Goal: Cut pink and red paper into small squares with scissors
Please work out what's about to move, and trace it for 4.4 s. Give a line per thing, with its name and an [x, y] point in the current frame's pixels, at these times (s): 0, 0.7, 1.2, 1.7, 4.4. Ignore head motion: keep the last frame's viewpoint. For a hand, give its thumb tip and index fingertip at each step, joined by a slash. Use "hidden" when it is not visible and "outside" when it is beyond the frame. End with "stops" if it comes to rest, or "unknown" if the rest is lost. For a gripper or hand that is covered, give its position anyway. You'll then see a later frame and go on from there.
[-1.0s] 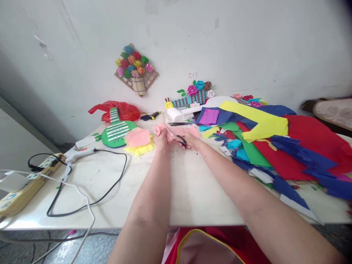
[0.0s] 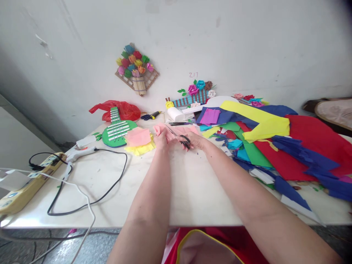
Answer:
right hand: [175, 138]/[178, 143] [174, 135]/[180, 139] [172, 133]/[177, 137] [172, 135]/[175, 139] [168, 131]/[173, 135]

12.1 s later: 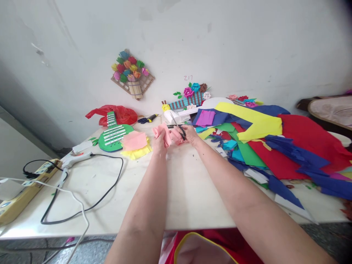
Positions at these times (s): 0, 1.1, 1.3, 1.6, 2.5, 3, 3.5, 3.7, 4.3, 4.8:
black-handled scissors: [179, 128] [183, 143] [183, 143] [183, 143] [183, 143] [183, 143] hidden hidden hidden hidden
folded pink crepe paper: [167, 135] [166, 135] [167, 136] [167, 135] [174, 135] stops
right hand: [174, 127]/[178, 132] [170, 130]/[174, 137] [169, 133]/[176, 137] [174, 132]/[177, 135] [179, 126]/[184, 131] stops

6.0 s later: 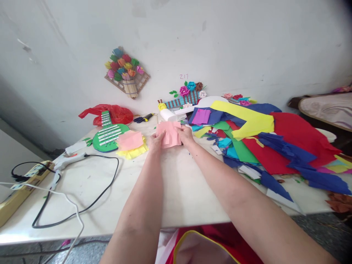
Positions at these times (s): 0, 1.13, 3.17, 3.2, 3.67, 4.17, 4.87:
folded pink crepe paper: [169, 134] [173, 133] [176, 127] [177, 127] [187, 125] [186, 127] [186, 130]
pink paper square: hidden [145, 126] [129, 138] stops
left hand: [165, 130]/[163, 133] [140, 132]/[144, 135] [160, 128]/[162, 134] [160, 128]/[163, 134] [172, 135]/[170, 131] [175, 139]/[175, 140] [165, 134]/[161, 127]
right hand: [175, 127]/[178, 132] [181, 126]/[181, 132] [185, 120]/[185, 127] [187, 120]/[187, 127] [195, 123]/[195, 124] unknown

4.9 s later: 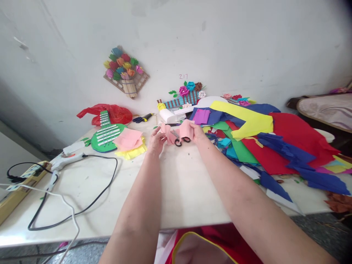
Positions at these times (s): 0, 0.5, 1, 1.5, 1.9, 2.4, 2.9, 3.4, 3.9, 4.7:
folded pink crepe paper: [185, 131] [175, 142] [178, 136] [182, 132] [178, 127] [174, 137] [172, 141] [174, 139] [177, 134] [173, 138]
pink crepe paper strip: [167, 133] [164, 129] [159, 123] [163, 129] [167, 136] hidden hidden hidden hidden hidden
left hand: [164, 134]/[161, 127] [162, 134]/[160, 134] [156, 127]/[154, 128] [157, 133]/[155, 133] [166, 136]/[164, 134] [168, 136]/[169, 132] [172, 135]/[173, 133] [171, 137]/[169, 135] [172, 138]/[171, 135] [162, 129]/[161, 131]
right hand: [189, 123]/[187, 123] [171, 132]/[171, 131] [179, 129]/[177, 128] [186, 123]/[183, 123] [182, 116]/[178, 116] [176, 127]/[175, 127] [172, 130]/[176, 132] [176, 129]/[177, 129] [180, 125]/[182, 127] unknown

